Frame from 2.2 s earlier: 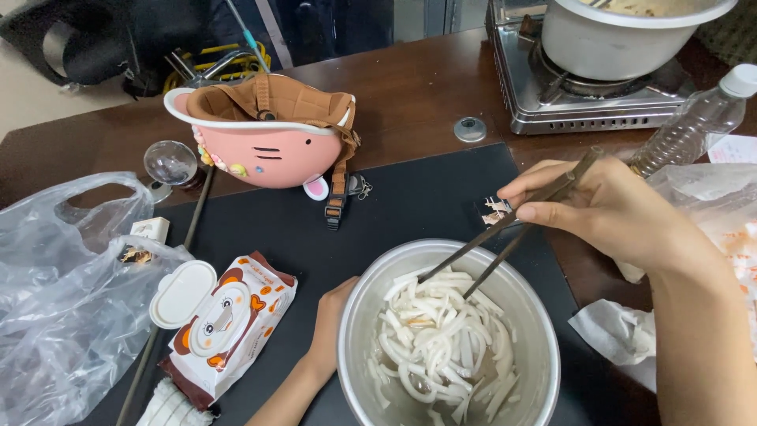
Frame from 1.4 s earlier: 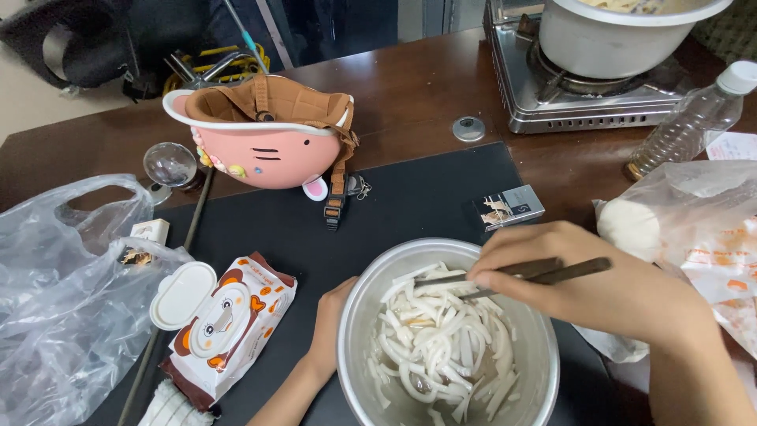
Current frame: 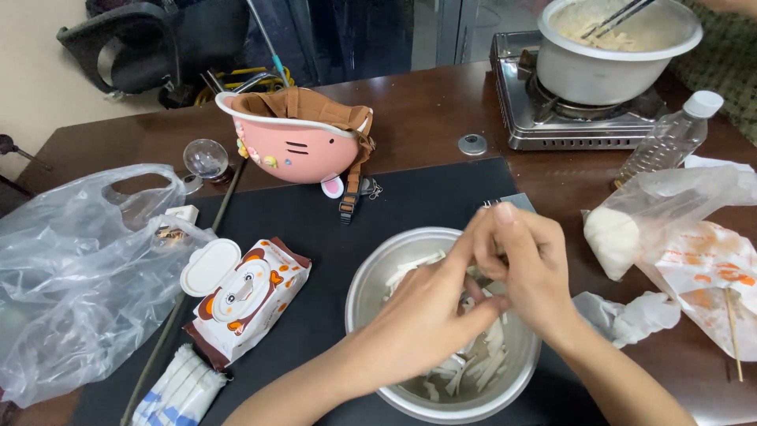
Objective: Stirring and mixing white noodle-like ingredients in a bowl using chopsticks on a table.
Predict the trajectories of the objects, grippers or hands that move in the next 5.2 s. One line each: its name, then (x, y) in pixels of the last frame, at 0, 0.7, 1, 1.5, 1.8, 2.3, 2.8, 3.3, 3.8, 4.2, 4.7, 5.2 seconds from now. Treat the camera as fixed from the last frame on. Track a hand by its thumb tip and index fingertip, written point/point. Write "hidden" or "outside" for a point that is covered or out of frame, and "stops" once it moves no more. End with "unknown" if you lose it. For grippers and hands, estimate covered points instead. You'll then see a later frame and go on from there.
dark wooden chopstick: hidden (393, 234) (362, 219) (377, 220) (376, 228) (385, 253) (393, 281) (406, 307) (412, 301) (417, 280) (404, 245) (398, 245)
dark wooden chopstick: hidden (506, 242) (533, 235) (513, 226) (516, 223) (508, 248) (511, 277) (494, 291) (501, 282) (512, 267) (514, 229) (517, 228)
white noodle-like strips: (444, 325) (439, 296) (447, 277) (450, 291) (449, 299) (450, 307) (458, 299) (462, 308) (467, 306) (461, 298) (454, 285) (452, 279)
left hand: (498, 302)/(492, 209) (405, 210)/(403, 233) (374, 201)/(378, 224) (373, 203)/(381, 220) (369, 209)/(376, 224) (386, 241)/(392, 257) (388, 260)/(393, 283) (409, 296)/(406, 307) (413, 289)/(415, 296) (417, 274)/(422, 275) (410, 247)/(407, 256) (399, 249)/(399, 259)
right hand: (499, 209)/(487, 264) (572, 159)/(571, 217) (637, 173)/(636, 226) (545, 162)/(574, 202) (554, 144)/(582, 186) (531, 163)/(567, 206) (533, 167)/(572, 211) (474, 195)/(515, 234) (488, 190)/(524, 234) (520, 195)/(552, 240) (560, 176)/(581, 216) (548, 198)/(582, 233)

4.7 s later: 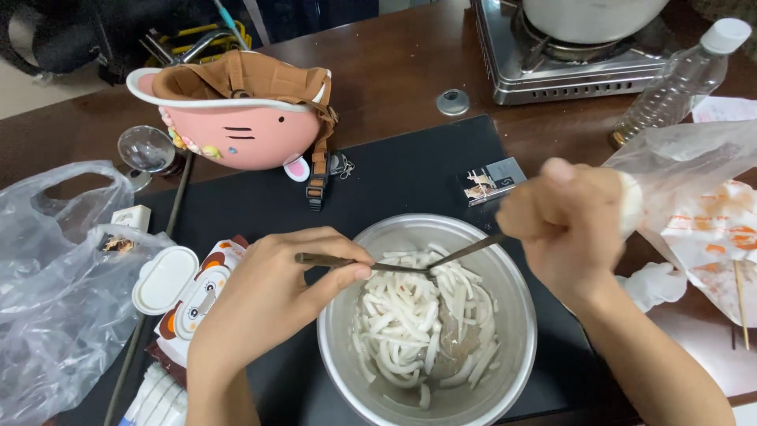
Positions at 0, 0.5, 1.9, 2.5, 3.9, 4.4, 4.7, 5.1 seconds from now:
dark wooden chopstick: (363, 265) (357, 263) (328, 368) (328, 359) (348, 265) (324, 256) (315, 257) (317, 251)
dark wooden chopstick: (497, 238) (499, 243) (546, 316) (531, 296) (504, 332) (518, 256) (563, 284) (529, 255)
white noodle-like strips: (423, 319) (421, 312) (417, 339) (427, 337) (423, 320) (429, 320) (431, 322) (426, 330)
left hand: (369, 270)/(370, 275) (357, 271)/(361, 277) (339, 375)/(331, 383) (334, 371)/(350, 367) (348, 272)/(358, 277) (324, 255)/(330, 266) (317, 254)/(322, 268) (308, 233)/(318, 247)
right hand: (553, 170)/(581, 216) (538, 206)/(584, 245) (518, 260)/(472, 297) (483, 265)/(504, 316) (464, 334)/(529, 349) (495, 240)/(510, 289) (525, 254)/(546, 315) (492, 215)/(523, 283)

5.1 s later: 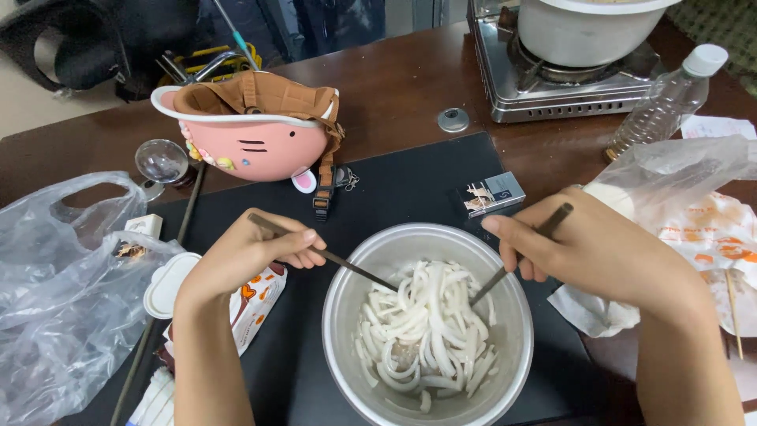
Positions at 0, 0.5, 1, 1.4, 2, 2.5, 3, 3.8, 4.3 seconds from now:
dark wooden chopstick: (324, 253) (344, 257) (343, 254) (340, 248) (335, 231) (327, 249) (337, 238) (342, 255) (377, 350)
dark wooden chopstick: (520, 254) (500, 230) (497, 226) (501, 216) (528, 209) (529, 280) (501, 217) (493, 238) (496, 334)
left hand: (316, 236)/(324, 250) (335, 234)/(343, 245) (333, 228)/(340, 242) (327, 219)/(333, 233) (304, 204)/(317, 219) (325, 234)/(329, 259) (329, 215)/(340, 236) (337, 234)/(344, 254) (386, 339)/(381, 363)
right hand: (486, 218)/(516, 281) (481, 182)/(500, 232) (483, 173)/(501, 223) (494, 162)/(506, 210) (521, 170)/(525, 226) (501, 269)/(522, 303) (480, 178)/(494, 226) (466, 210)/(488, 262) (460, 324)/(506, 359)

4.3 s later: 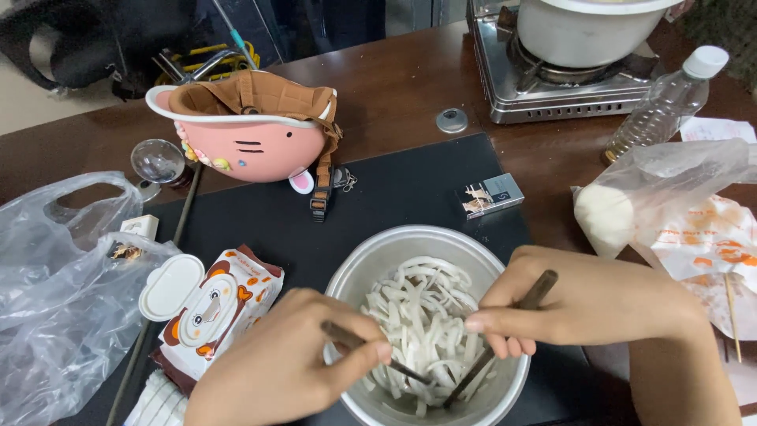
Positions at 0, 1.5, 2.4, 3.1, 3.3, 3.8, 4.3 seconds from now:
dark wooden chopstick: (378, 355) (345, 293) (389, 340) (333, 391) (342, 381) (334, 326) (345, 294)
dark wooden chopstick: (500, 340) (517, 282) (392, 345) (334, 400) (339, 393) (324, 360) (343, 271)
left hand: (388, 344)/(383, 368) (356, 292)/(350, 303) (430, 333)/(395, 343) (372, 408)/(391, 400) (372, 398)/(397, 398) (344, 336)/(378, 359) (351, 255)/(374, 272)
right hand: (464, 329)/(510, 364) (481, 262)/(531, 292) (417, 30)/outside outside (376, 25)/outside (414, 412)/(342, 361) (510, 333)/(448, 286)

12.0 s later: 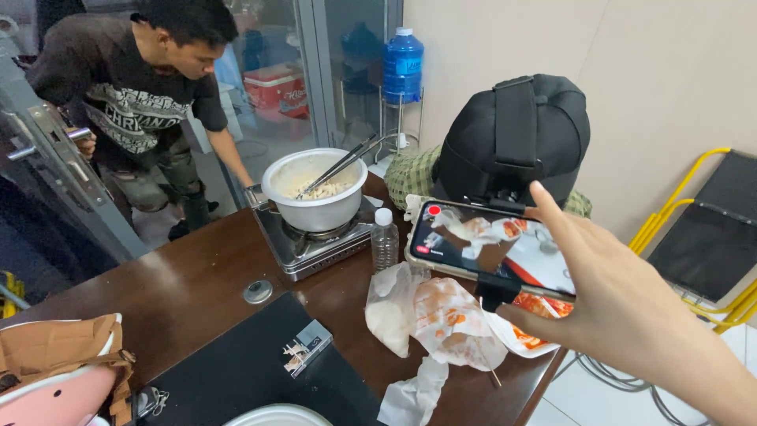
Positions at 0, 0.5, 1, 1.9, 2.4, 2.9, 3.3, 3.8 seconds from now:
smartphone in a clamp mount: (497, 248) (497, 271) (498, 272) (499, 278) (499, 268) (469, 247) (474, 235) (491, 227)
right hand: (507, 315)/(539, 183) (505, 335)/(532, 210) (510, 341)/(538, 215) (502, 349)/(538, 213) (535, 334)/(523, 195) (492, 306)/(506, 193) (490, 292)/(509, 188) (517, 286)/(525, 180)

